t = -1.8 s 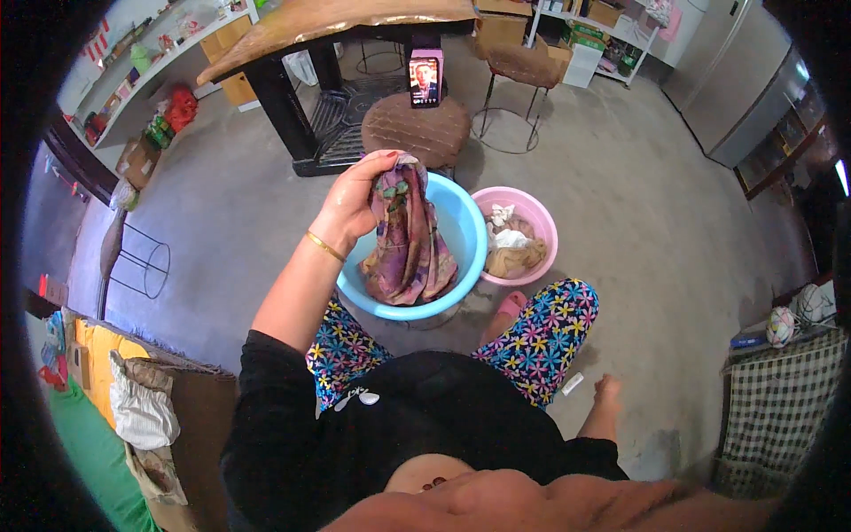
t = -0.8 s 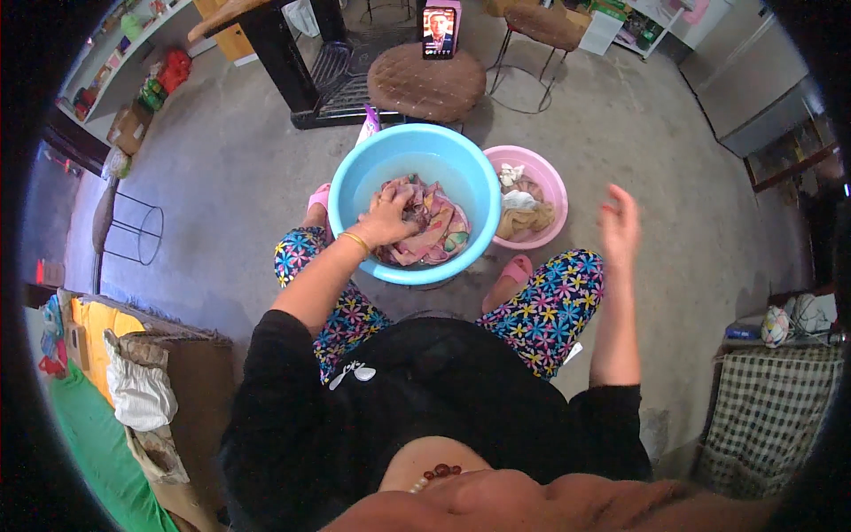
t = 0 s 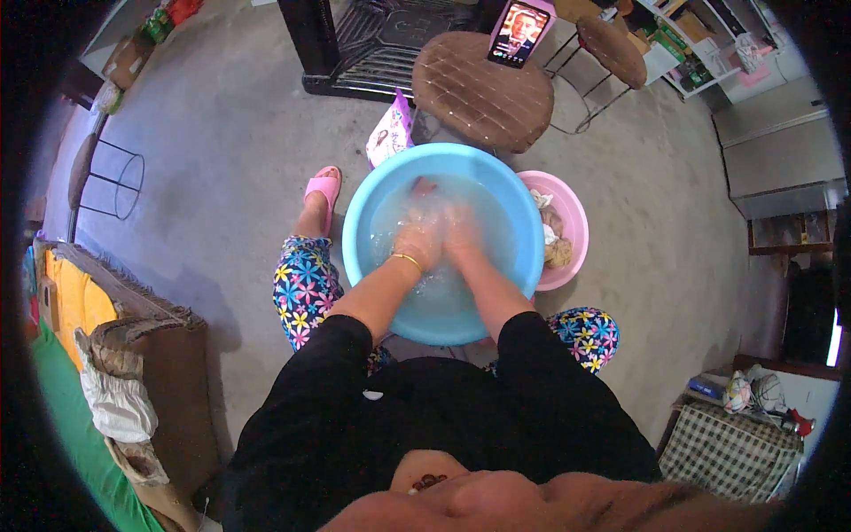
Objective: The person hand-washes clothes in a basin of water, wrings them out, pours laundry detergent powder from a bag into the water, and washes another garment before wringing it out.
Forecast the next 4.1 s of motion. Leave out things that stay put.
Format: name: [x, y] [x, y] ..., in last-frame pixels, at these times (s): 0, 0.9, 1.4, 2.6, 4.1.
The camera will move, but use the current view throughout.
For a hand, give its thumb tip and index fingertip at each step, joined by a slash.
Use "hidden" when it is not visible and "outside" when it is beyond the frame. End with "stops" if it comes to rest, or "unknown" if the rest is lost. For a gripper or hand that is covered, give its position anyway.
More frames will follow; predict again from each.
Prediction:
purple patterned cloth: [428, 213] [443, 227] [452, 231] [438, 242] [438, 242]
purple and white detergent bag: [391, 134] [391, 134] [391, 134] [401, 148] [356, 82]
left hand: [438, 241]/[436, 219] [467, 239]/[469, 231] [460, 267]/[453, 262] [353, 161]/[365, 156] [333, 148]/[347, 136]
right hand: [446, 213]/[452, 204] [486, 223]/[479, 212] [483, 238]/[480, 223] [411, 117]/[424, 114] [339, 30]/[327, 37]

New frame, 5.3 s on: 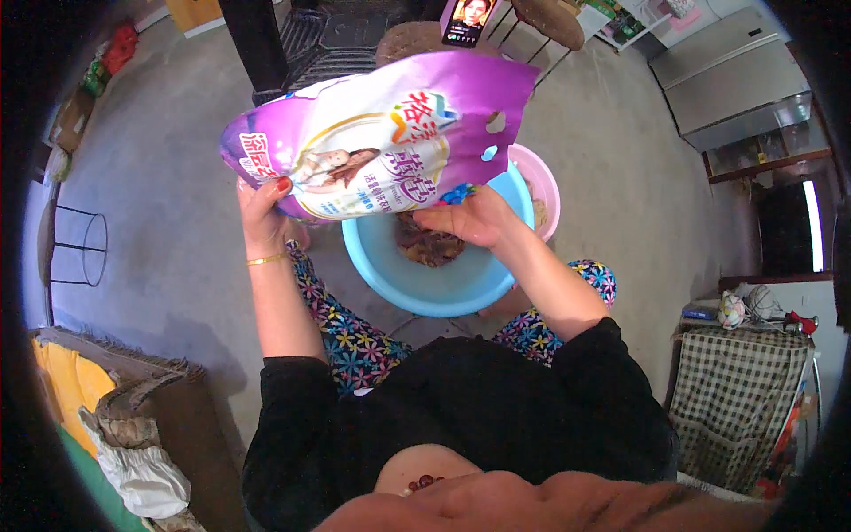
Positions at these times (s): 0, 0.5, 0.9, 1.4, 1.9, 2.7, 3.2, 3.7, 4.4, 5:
purple and white detergent bag: [376, 140] [386, 159] [388, 159] [376, 122] [336, 100] [341, 103] [324, 101] [306, 115] [317, 122] [352, 140]
left hand: [279, 182]/[271, 143] [296, 184]/[287, 148] [297, 183]/[289, 148] [289, 161]/[290, 140] [282, 152]/[294, 138] [298, 157]/[319, 139] [291, 157]/[310, 139] [293, 160]/[313, 147] [276, 176]/[279, 172] [281, 167]/[290, 162]
right hand: [455, 173]/[423, 188] [451, 177]/[428, 178] [455, 175]/[430, 179] [464, 175]/[440, 177] [455, 194]/[446, 185] [407, 8]/[402, 22] [348, 23]/[350, 31] [301, 43]/[305, 48] [331, 100]/[333, 104] [374, 119]/[384, 119]

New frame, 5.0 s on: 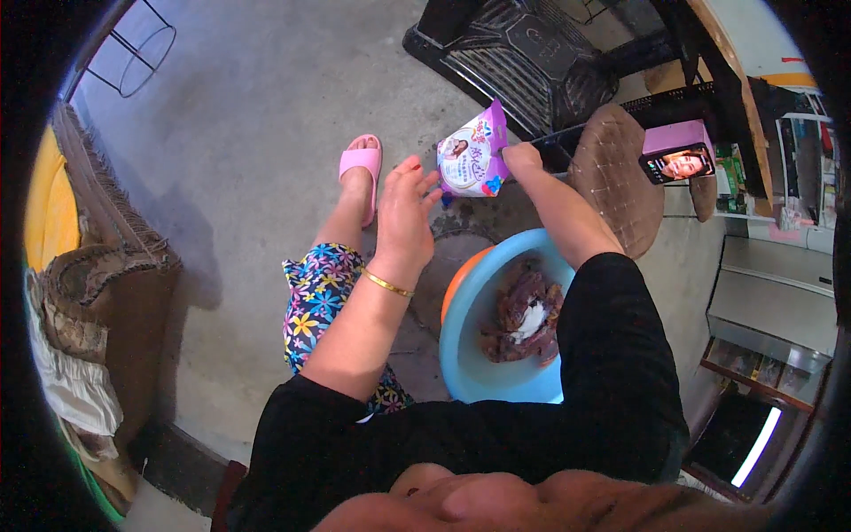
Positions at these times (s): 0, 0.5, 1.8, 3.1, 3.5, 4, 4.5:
purple patterned cloth: [523, 317] [523, 317] [504, 333] [488, 337] [487, 341] [489, 343] [510, 359]
purple and white detergent bag: [472, 156] [483, 171] [540, 227] stops
left hand: [413, 167]/[418, 159] [423, 167]/[426, 158] [475, 284]/[501, 285] [462, 290]/[481, 290] [477, 302]/[502, 302] [485, 307]/[501, 308] [487, 320]/[506, 317]
right hand: [505, 151]/[511, 154] [511, 155]/[515, 156] [485, 323]/[490, 301] [456, 350]/[463, 339] [516, 295]/[519, 287] [489, 297]/[497, 283] [461, 339]/[469, 329]

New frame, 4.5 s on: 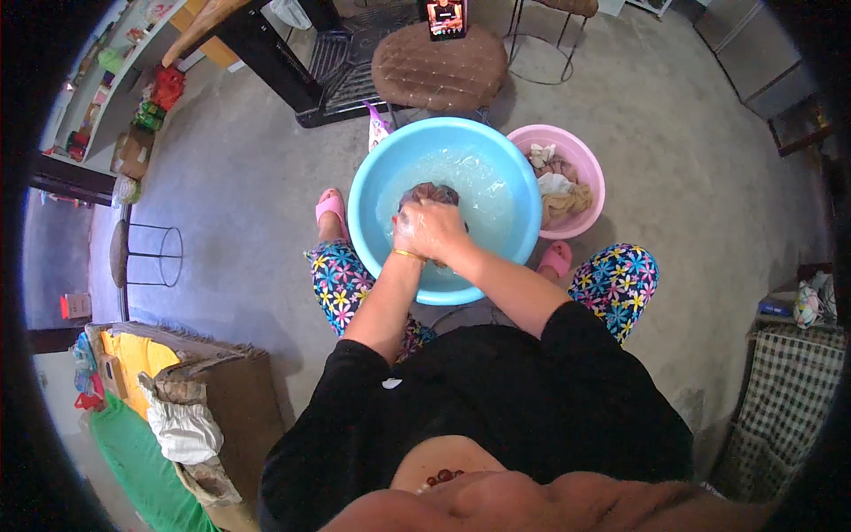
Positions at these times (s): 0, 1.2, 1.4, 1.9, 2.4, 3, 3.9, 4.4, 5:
purple patterned cloth: [432, 202] [446, 218] [459, 217] [425, 205] [424, 200] [439, 213] [470, 219] [449, 210] [461, 225]
left hand: [420, 201]/[436, 193] [404, 208]/[423, 199] [408, 206]/[428, 196] [412, 209]/[424, 202] [408, 208]/[422, 202] [441, 222]/[444, 209] [408, 202]/[427, 194] [413, 208]/[420, 204] [413, 206]/[431, 205]
right hand: [405, 220]/[412, 213] [398, 235]/[401, 227] [401, 204]/[408, 205] [445, 204]/[442, 180] [395, 240]/[402, 235] [428, 179]/[432, 154] [397, 213]/[408, 206] [443, 210]/[431, 185] [413, 236]/[418, 222]

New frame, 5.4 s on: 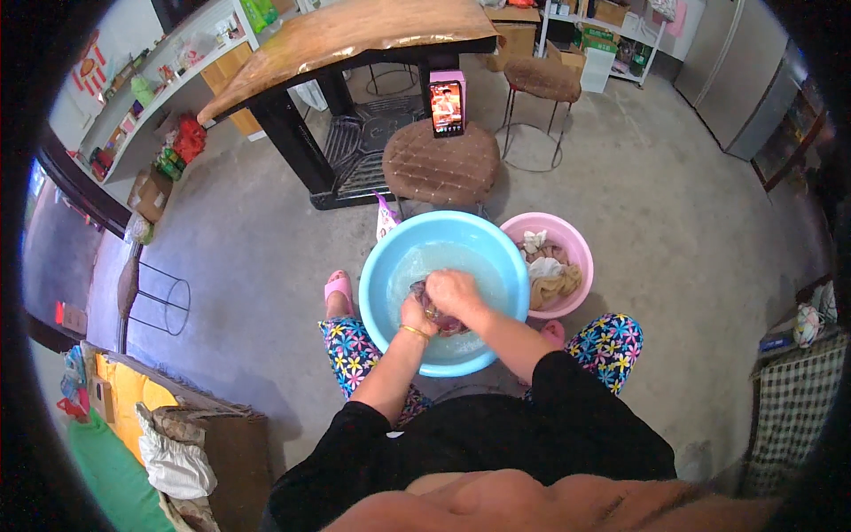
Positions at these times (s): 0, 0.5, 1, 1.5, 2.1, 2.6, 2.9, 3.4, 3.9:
purple patterned cloth: [439, 306] [448, 304] [442, 296] [447, 299] [477, 301] [469, 308] [448, 318] [460, 309] [450, 322]
right hand: [430, 285]/[437, 291] [431, 294]/[427, 274] [405, 315]/[409, 305] [451, 278]/[452, 263] [421, 300]/[420, 291] [416, 284]/[417, 277] [448, 274]/[451, 262] [411, 302]/[415, 293] [419, 278]/[425, 281]

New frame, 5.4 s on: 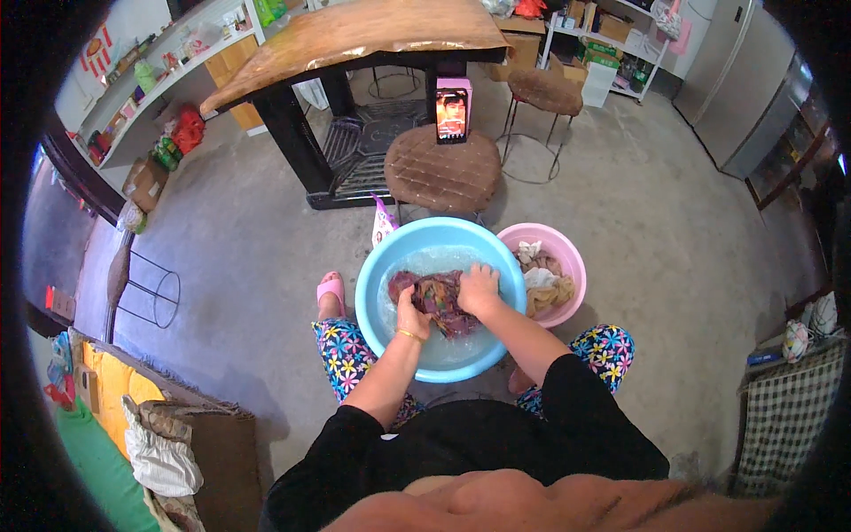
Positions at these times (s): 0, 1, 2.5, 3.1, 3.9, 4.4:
purple patterned cloth: [437, 299] [438, 302] [438, 306] [448, 314] [457, 313] [444, 311]
right hand: [464, 290]/[466, 281] [413, 315]/[422, 312] [411, 306]/[415, 304] [436, 290]/[434, 268] [410, 316]/[417, 312] [452, 282]/[454, 269]

